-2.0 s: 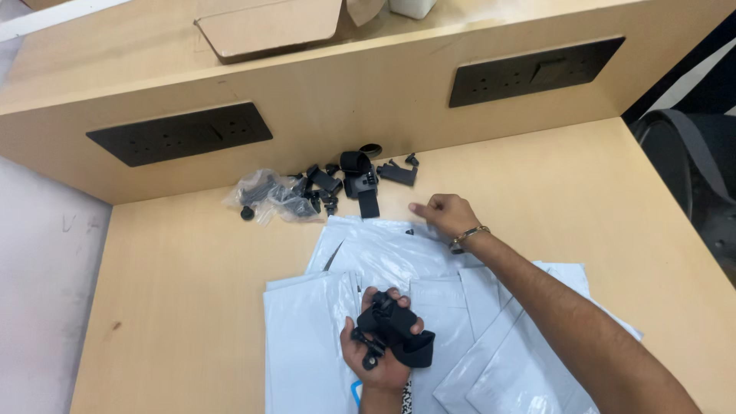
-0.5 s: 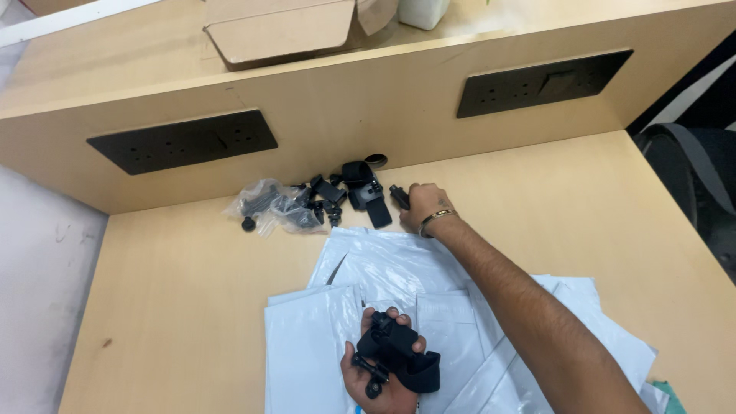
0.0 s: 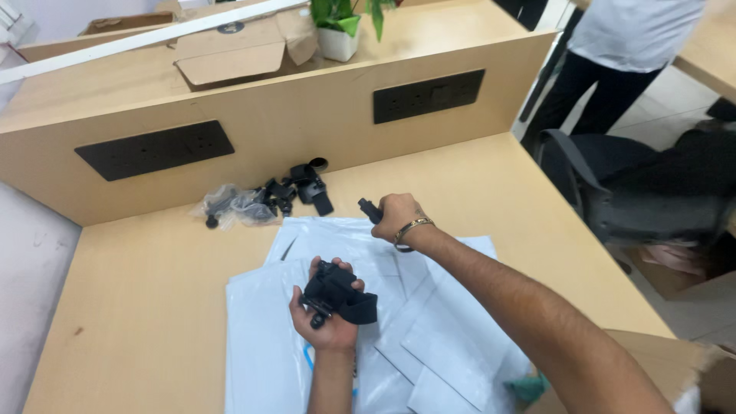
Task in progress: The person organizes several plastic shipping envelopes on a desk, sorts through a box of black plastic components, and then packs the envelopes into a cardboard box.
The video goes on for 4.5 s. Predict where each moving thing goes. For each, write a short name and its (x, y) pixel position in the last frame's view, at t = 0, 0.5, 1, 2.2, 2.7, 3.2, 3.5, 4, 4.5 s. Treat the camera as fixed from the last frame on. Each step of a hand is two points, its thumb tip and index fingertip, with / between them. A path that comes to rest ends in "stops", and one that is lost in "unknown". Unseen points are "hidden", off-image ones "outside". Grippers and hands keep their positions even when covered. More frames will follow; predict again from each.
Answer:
black strap and mount bundle: (335, 294) outside hidden hidden hidden hidden hidden hidden hidden
black plastic clip: (371, 210) outside outside hidden hidden hidden hidden hidden hidden
left hand: (294, 289)/(318, 259) outside outside outside outside (292, 321)/(293, 309) (283, 254)/(266, 246) (280, 233)/(256, 188) (282, 215)/(262, 188)
right hand: (382, 231)/(386, 222) outside outside outside outside/(404, 389) (355, 289)/(360, 281) (323, 245)/(347, 214) (275, 219)/(284, 180) (284, 212)/(288, 192)

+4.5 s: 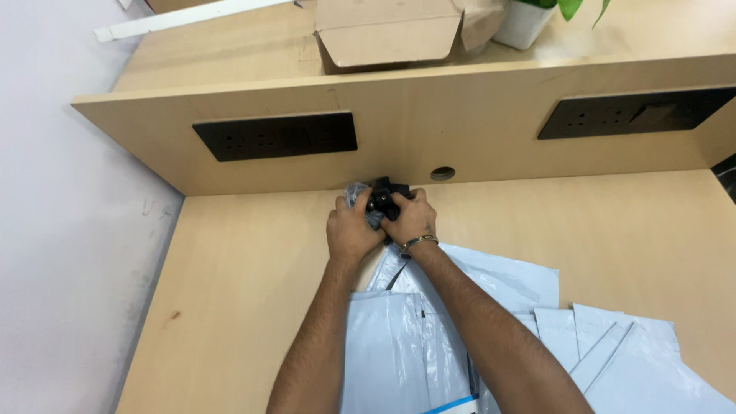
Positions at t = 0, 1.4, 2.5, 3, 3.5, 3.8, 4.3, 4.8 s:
bunch of black mounts and clear bags: (379, 201) hidden outside hidden hidden hidden hidden hidden
handful of small black screws and parts: hidden (378, 219) (378, 219) (378, 219) (378, 219) (378, 219) (378, 219) (376, 204)

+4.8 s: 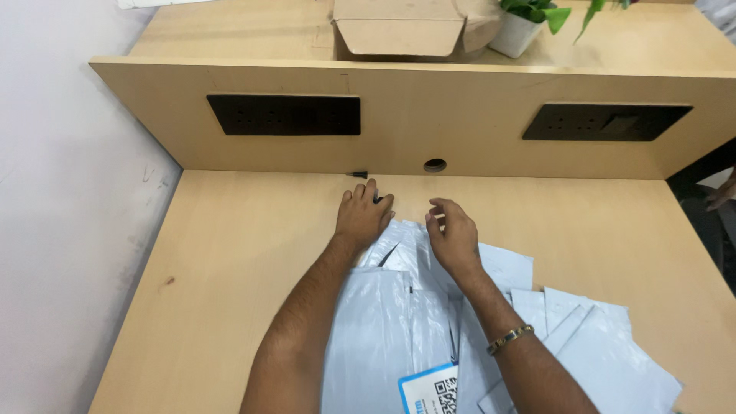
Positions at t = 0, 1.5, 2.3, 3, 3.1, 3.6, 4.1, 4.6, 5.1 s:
handful of small black screws and parts: (373, 195) outside hidden hidden hidden hidden hidden hidden hidden
left hand: (390, 213)/(390, 196) outside outside unknown
right hand: (430, 215)/(434, 202) outside outside outside outside outside outside outside outside

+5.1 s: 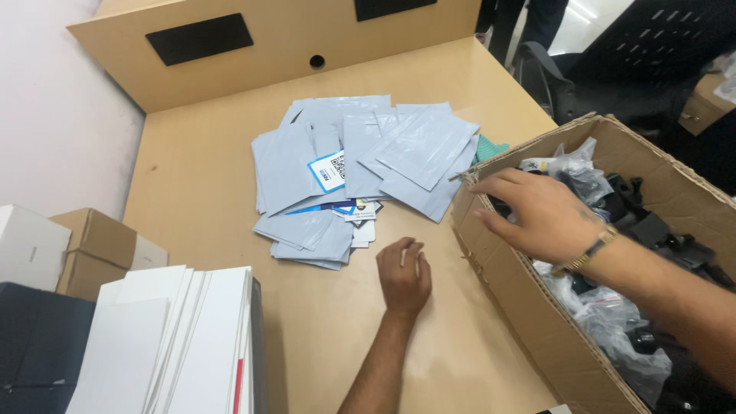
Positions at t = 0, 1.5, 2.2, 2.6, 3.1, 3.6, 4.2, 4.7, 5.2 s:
stack of grey plastic envelopes: (425, 152) (405, 228) (382, 222) (417, 223) (417, 227) (417, 251) (551, 307) (606, 222) (584, 212)
left hand: (421, 254)/(420, 244) (346, 241)/(343, 237) (367, 269)/(354, 241) (390, 273)/(373, 229) (345, 231)/(354, 229) (373, 247)/(378, 229) (530, 302)/(532, 258) (513, 205)/(507, 180) (564, 260)/(563, 228)
right hand: (485, 218)/(479, 193) (424, 299)/(408, 282) (439, 290)/(442, 240) (438, 251)/(438, 241) (492, 242)/(484, 230) (459, 246)/(453, 240) (541, 354)/(569, 316) (651, 222)/(642, 224) (545, 213)/(548, 169)

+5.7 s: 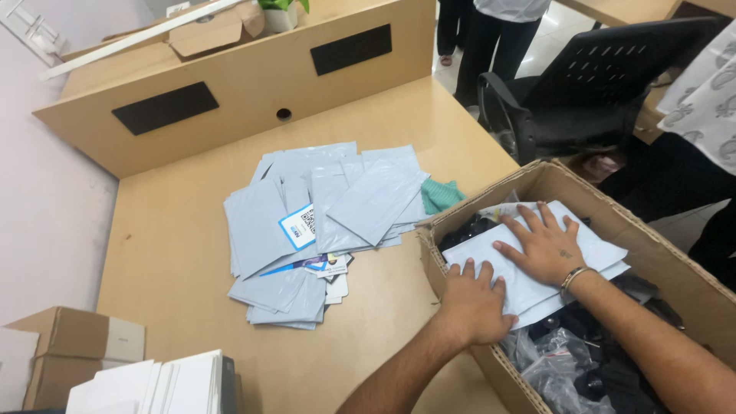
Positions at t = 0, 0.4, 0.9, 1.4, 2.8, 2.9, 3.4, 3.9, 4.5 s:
grey plastic envelope: (377, 200) (377, 200) (377, 194) (374, 203) (337, 310) (336, 309) (334, 305) (336, 312) (369, 295)
grey plastic envelope: (393, 159) (393, 159) (393, 159) (393, 159) (391, 181) (389, 186) (372, 213) (394, 250) (325, 298)
left hand: (514, 318)/(498, 276) (433, 294)/(428, 275) (356, 315)/(354, 302) (355, 314)/(352, 299) (338, 319)/(316, 316) (337, 317)/(315, 316) (326, 320)/(318, 315) (334, 324)/(329, 308) (343, 329)/(335, 312)
right hand: (499, 248)/(505, 218) (475, 211)/(484, 187) (333, 249)/(335, 211) (328, 260)/(337, 222) (354, 223)/(379, 200) (362, 223)/(376, 206) (388, 256)/(389, 239) (432, 292)/(437, 274) (352, 370)/(352, 354)

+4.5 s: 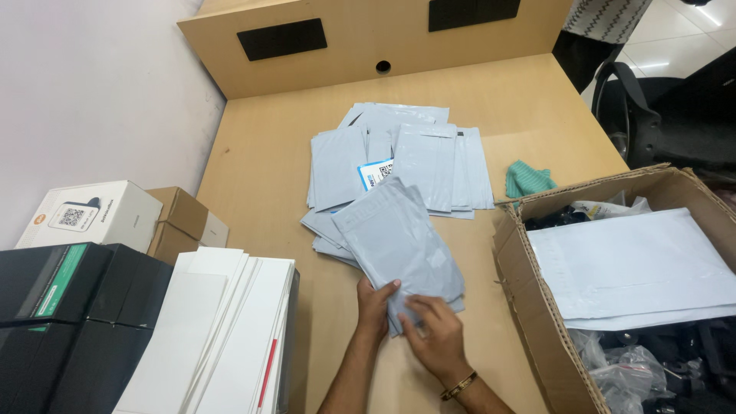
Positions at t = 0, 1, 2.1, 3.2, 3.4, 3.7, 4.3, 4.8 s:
grey plastic envelope: (431, 259) (439, 285) (551, 352) (673, 344) (683, 348) (658, 324) stops
grey plastic envelope: (391, 247) (439, 285) (555, 354) (674, 344) (683, 348) (658, 324) stops
left hand: (398, 282)/(392, 266) (414, 289)/(381, 250) (493, 328)/(510, 302) (621, 373)/(616, 298) (639, 343)/(630, 305) (547, 287)/(546, 269) (387, 266)/(361, 243) (359, 234)/(342, 224)
right hand: (402, 318)/(407, 304) (452, 288)/(465, 266) (554, 370)/(554, 342) (658, 349)/(676, 302) (655, 326)/(676, 291) (595, 275)/(603, 250) (420, 211)/(421, 201) (383, 220)/(397, 192)

